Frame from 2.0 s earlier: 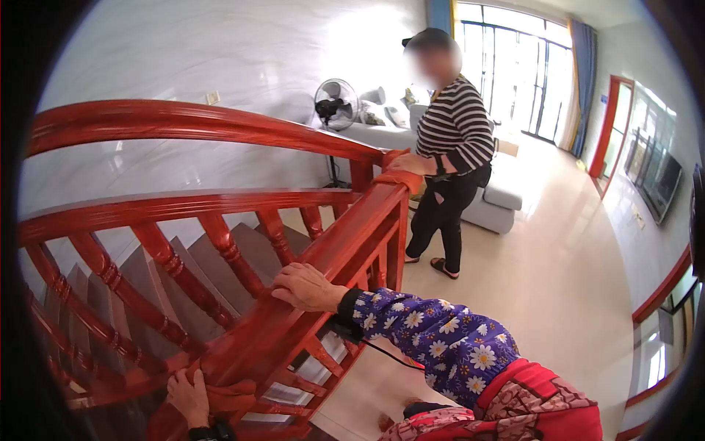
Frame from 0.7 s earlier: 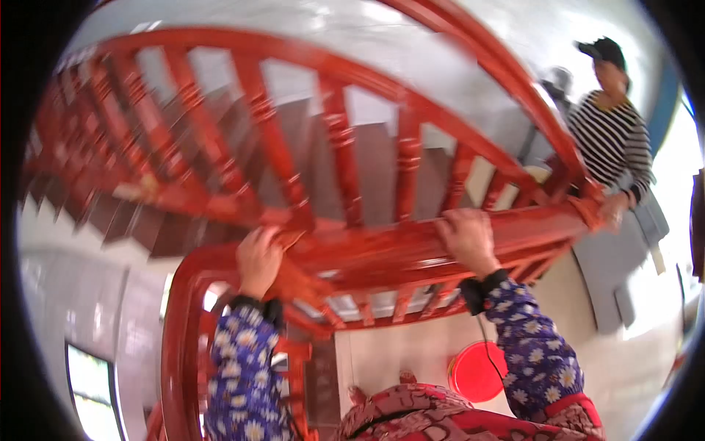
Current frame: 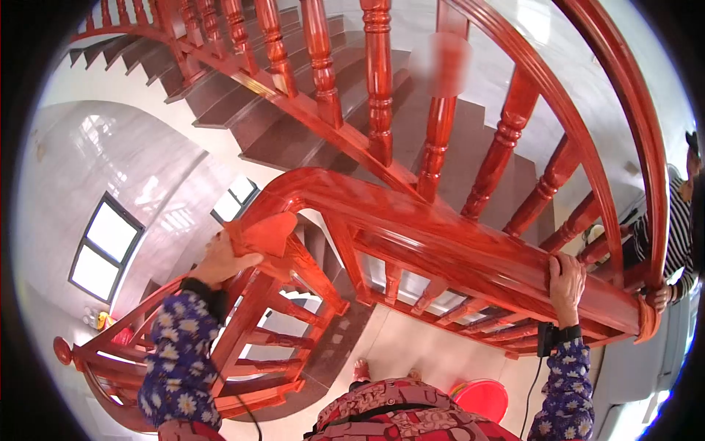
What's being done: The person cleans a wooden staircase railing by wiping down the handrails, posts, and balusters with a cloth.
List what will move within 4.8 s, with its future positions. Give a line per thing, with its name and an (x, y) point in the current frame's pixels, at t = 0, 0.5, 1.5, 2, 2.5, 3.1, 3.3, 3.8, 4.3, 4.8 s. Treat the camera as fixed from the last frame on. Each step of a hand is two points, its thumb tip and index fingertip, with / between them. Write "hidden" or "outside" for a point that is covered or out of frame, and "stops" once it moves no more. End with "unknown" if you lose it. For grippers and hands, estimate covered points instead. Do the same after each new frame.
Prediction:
orange cloth: (262, 240) (287, 210) hidden hidden (151, 384) (151, 410) (151, 419) (143, 427) (142, 431) outside
left hand: (253, 246)/(232, 227) (281, 200)/(266, 191) unknown

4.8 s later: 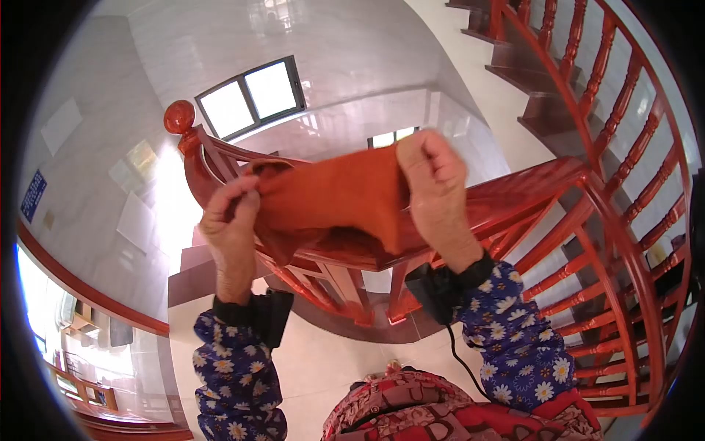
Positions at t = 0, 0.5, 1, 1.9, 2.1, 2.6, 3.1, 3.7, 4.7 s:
orange cloth: (328, 201) (357, 236) (333, 237) (246, 219) (262, 223) (348, 239) (348, 239) (333, 237) (237, 216)
left hand: (255, 192)/(256, 179) (293, 192)/(296, 181) (223, 245)/(223, 240) (242, 299)/(242, 293) (227, 302)/(228, 297) (225, 204)/(221, 188) (245, 193)/(240, 178) (241, 200)/(241, 183) (205, 170)/(207, 155)
right hand: (400, 146)/(401, 161) (418, 170)/(422, 176) (319, 266)/(318, 204) (225, 227)/(232, 187) (248, 241)/(248, 196) (318, 264)/(334, 221) (304, 259)/(316, 203) (280, 253)/(304, 199) (234, 205)/(251, 189)

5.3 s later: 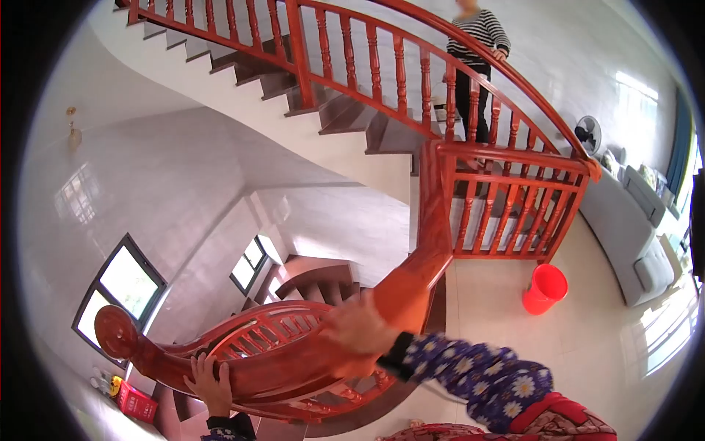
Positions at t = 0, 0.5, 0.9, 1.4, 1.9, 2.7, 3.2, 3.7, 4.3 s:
orange cloth: (380, 320) (369, 333) (421, 264) (359, 331) (414, 284) (425, 312) (422, 317) (393, 351) (303, 390)
right hand: (325, 333)/(331, 310) (334, 341)/(330, 315) (397, 263)/(404, 254) (310, 355)/(314, 323) (400, 275)/(408, 256) (406, 306)/(417, 291) (405, 323)/(416, 302) (382, 351)/(383, 329) (288, 405)/(292, 405)

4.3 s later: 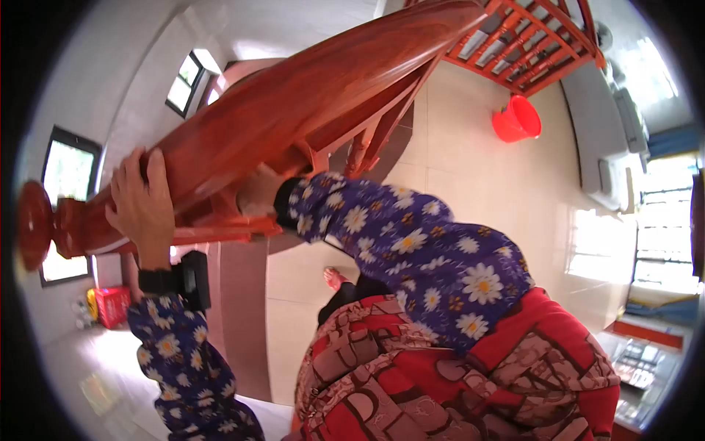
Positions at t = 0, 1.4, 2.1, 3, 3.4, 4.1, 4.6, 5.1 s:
orange cloth: (270, 176) (275, 194) (349, 135) (324, 145) (338, 140) (389, 124) (456, 106) (517, 77)
left hand: (156, 154)/(138, 146) (136, 188)/(129, 177) (137, 179)/(129, 168) (251, 63)/(240, 50) (212, 92)/(204, 76) (158, 146)/(151, 128) (159, 141)/(152, 123) (153, 133)/(147, 118)
right hand: (252, 206)/(257, 207) (270, 191)/(273, 183) (333, 142)/(330, 130) (299, 146)/(298, 144) (333, 147)/(332, 146) (383, 126)/(373, 107) (488, 94)/(456, 79) (547, 76)/(516, 58)

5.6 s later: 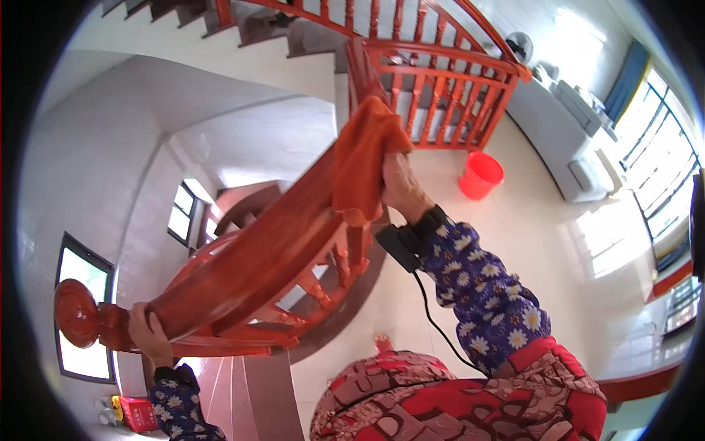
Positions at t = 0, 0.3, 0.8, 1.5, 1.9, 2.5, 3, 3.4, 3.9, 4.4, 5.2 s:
orange cloth: (366, 157) (334, 172) (293, 220) (298, 213) (320, 178) (311, 195) (348, 155) (386, 188) (470, 309) (463, 320) (431, 361)
left hand: (149, 310)/(142, 301) (151, 310)/(143, 302) (152, 308)/(143, 298) (153, 311)/(143, 299) (152, 312)/(144, 299) (151, 312)/(144, 299) (151, 315)/(147, 302) (150, 314)/(147, 301) (150, 311)/(144, 300) (178, 322)/(176, 312) (422, 370)/(415, 367)
right hand: (388, 127)/(363, 123) (349, 139)/(341, 136) (283, 238)/(265, 208) (266, 248)/(261, 228) (306, 201)/(309, 184) (302, 229)/(295, 184) (337, 176)/(337, 148) (386, 189)/(377, 177) (477, 298)/(472, 299) (481, 313)/(472, 312) (455, 338)/(446, 342)

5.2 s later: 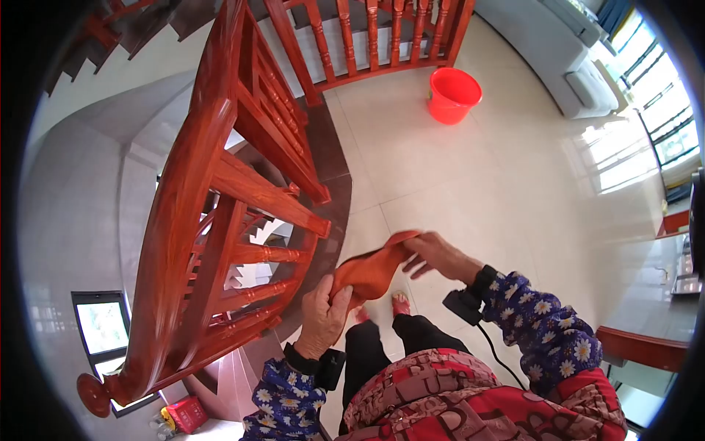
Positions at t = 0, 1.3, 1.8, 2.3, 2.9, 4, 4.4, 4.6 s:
orange cloth: (371, 271) (402, 344) (372, 267) (395, 286) (354, 302) (369, 299) (367, 298) (365, 288)
left hand: (350, 282)/(343, 281) (371, 383)/(350, 395) (340, 366)/(313, 379) (319, 371)/(289, 374) (328, 369)/(294, 374) (345, 354)/(308, 392) (409, 316)/(391, 332) (369, 275)/(332, 302)
right hand: (405, 233)/(398, 245) (396, 340)/(373, 329) (352, 258)/(342, 255) (375, 266)/(365, 268) (333, 290)/(338, 274) (342, 304)/(345, 291) (339, 301)/(341, 288) (340, 300)/(341, 287)

